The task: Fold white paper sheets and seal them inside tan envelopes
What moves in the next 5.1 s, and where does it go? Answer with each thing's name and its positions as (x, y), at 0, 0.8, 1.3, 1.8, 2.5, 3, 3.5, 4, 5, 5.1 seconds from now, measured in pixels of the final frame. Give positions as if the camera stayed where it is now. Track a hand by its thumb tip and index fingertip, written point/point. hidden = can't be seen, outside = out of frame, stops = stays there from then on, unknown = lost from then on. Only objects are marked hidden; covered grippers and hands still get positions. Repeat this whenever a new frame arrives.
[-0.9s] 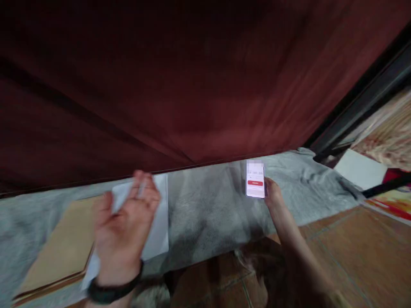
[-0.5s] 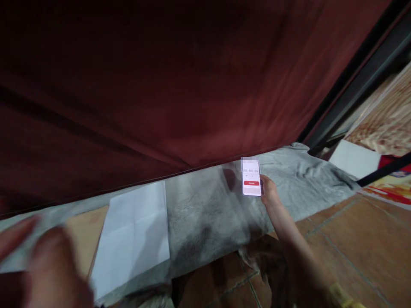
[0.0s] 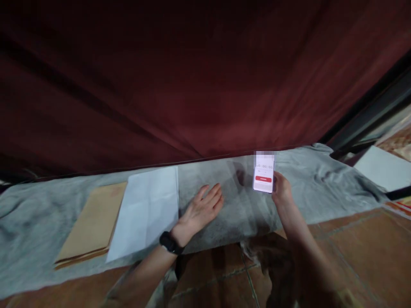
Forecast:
smartphone in a purple case: (264, 172) (261, 174) (257, 174) (255, 174) (266, 175) (291, 179) stops
left hand: (213, 204)/(221, 199) (218, 216)/(227, 208) (209, 193)/(209, 194) (205, 200)/(208, 204) (207, 201)/(213, 207) (202, 196)/(207, 199) (202, 195)/(207, 197) (191, 190)/(197, 191) unknown
right hand: (270, 174)/(268, 172) (268, 176)/(265, 173) (263, 174)/(261, 174) (262, 174)/(260, 176) (272, 174)/(271, 176) (299, 178)/(297, 179) (298, 177)/(296, 178) (299, 172)/(295, 176) (169, 199)/(179, 194) (170, 200)/(179, 194)

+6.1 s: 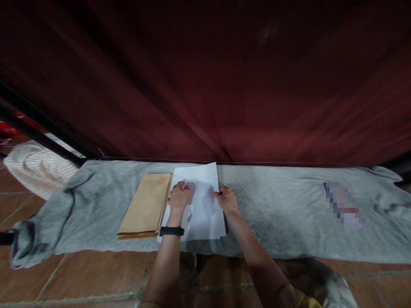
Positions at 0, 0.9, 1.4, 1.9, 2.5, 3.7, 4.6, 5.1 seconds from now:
creased white paper sheet: (198, 198) (241, 195) (261, 195) (263, 198) (263, 199) (259, 201) (262, 193) (273, 188)
right hand: (216, 194)/(217, 196) (260, 194)/(258, 194) (276, 193)/(276, 192) unknown

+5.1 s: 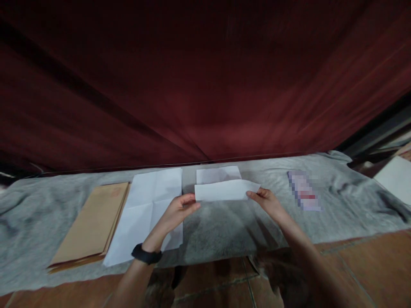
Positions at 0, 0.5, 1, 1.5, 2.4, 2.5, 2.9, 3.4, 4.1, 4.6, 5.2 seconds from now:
creased white paper sheet: (223, 188) (226, 189) (245, 170) (228, 201) (215, 210) (216, 210) (217, 209) (219, 207) (217, 199) (218, 192) (217, 190)
left hand: (203, 206)/(203, 202) (197, 193)/(192, 204) (206, 203)/(204, 198) (206, 228)/(209, 223) (193, 233)/(193, 212) (190, 237)/(196, 211) (188, 246)/(206, 227) (191, 241)/(213, 231) (199, 214)/(199, 216) (197, 197)/(195, 203) (197, 193)/(195, 198)
right hand: (247, 193)/(244, 196) (249, 192)/(246, 193) (272, 175)/(268, 169) (246, 174)/(246, 172) (217, 215)/(211, 202) (218, 213)/(213, 199) (220, 207)/(216, 194) (231, 206)/(224, 196) (243, 209)/(239, 210) (241, 197)/(243, 205) (241, 194)/(240, 198)

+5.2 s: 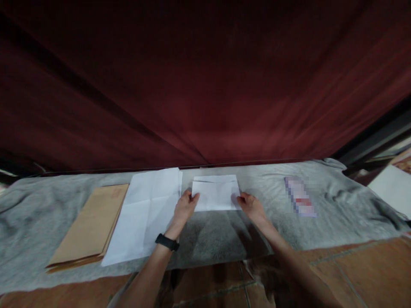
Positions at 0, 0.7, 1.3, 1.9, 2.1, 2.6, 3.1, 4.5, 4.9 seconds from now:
left hand: (197, 196)/(194, 201) (195, 196)/(193, 197) (195, 194)/(192, 194) (196, 193)/(193, 192) (197, 193)/(194, 192) (197, 193)/(194, 193) (202, 193)/(203, 182) (207, 199)/(204, 187) (207, 199)/(204, 188)
right hand: (239, 198)/(239, 202) (238, 194)/(239, 196) (237, 192)/(240, 194) (237, 191)/(239, 192) (237, 191)/(239, 191) (237, 189)/(239, 188) (214, 201)/(213, 189) (237, 191)/(238, 186) (236, 195)/(236, 198)

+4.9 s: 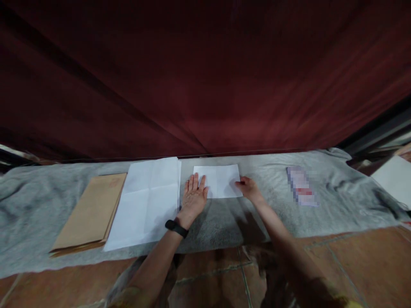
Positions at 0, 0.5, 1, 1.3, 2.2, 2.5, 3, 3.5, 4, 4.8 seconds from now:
creased white paper sheet: (217, 181) (216, 189) (218, 190) (217, 189) (217, 190) (218, 192) (221, 191) (224, 187) (226, 193) (225, 195)
left hand: (206, 189)/(203, 178) (223, 199)/(224, 186) (211, 195)/(211, 182) (212, 195)/(211, 182) (207, 195)/(206, 182) (205, 194)/(205, 181) (207, 190)/(208, 178) (219, 216)/(225, 199) (213, 218)/(226, 207) (213, 217)/(225, 210)
right hand: (236, 184)/(235, 187) (235, 198)/(233, 197) (243, 189)/(242, 191) (228, 186)/(223, 180) (225, 188)/(226, 176) (232, 183)/(232, 177) (237, 185)/(238, 187) unknown

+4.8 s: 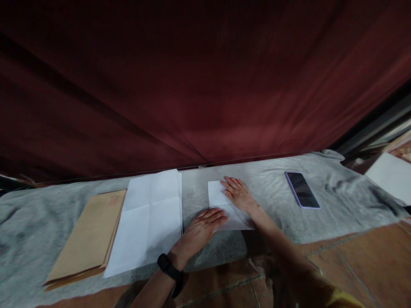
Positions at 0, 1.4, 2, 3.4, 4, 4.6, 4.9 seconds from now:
creased white paper sheet: (228, 204) (226, 198) (223, 197) stops
left hand: (218, 229)/(229, 221) (211, 204)/(210, 213) (208, 201)/(207, 206) (219, 202)/(217, 194) (220, 209)/(220, 194) (215, 206)/(210, 192) (211, 207)/(207, 193)
right hand: (225, 192)/(221, 183) (242, 199)/(243, 208) (242, 199)/(242, 202) (239, 194)/(243, 196) (218, 202)/(216, 190) (228, 201)/(229, 187) (234, 200)/(235, 186)

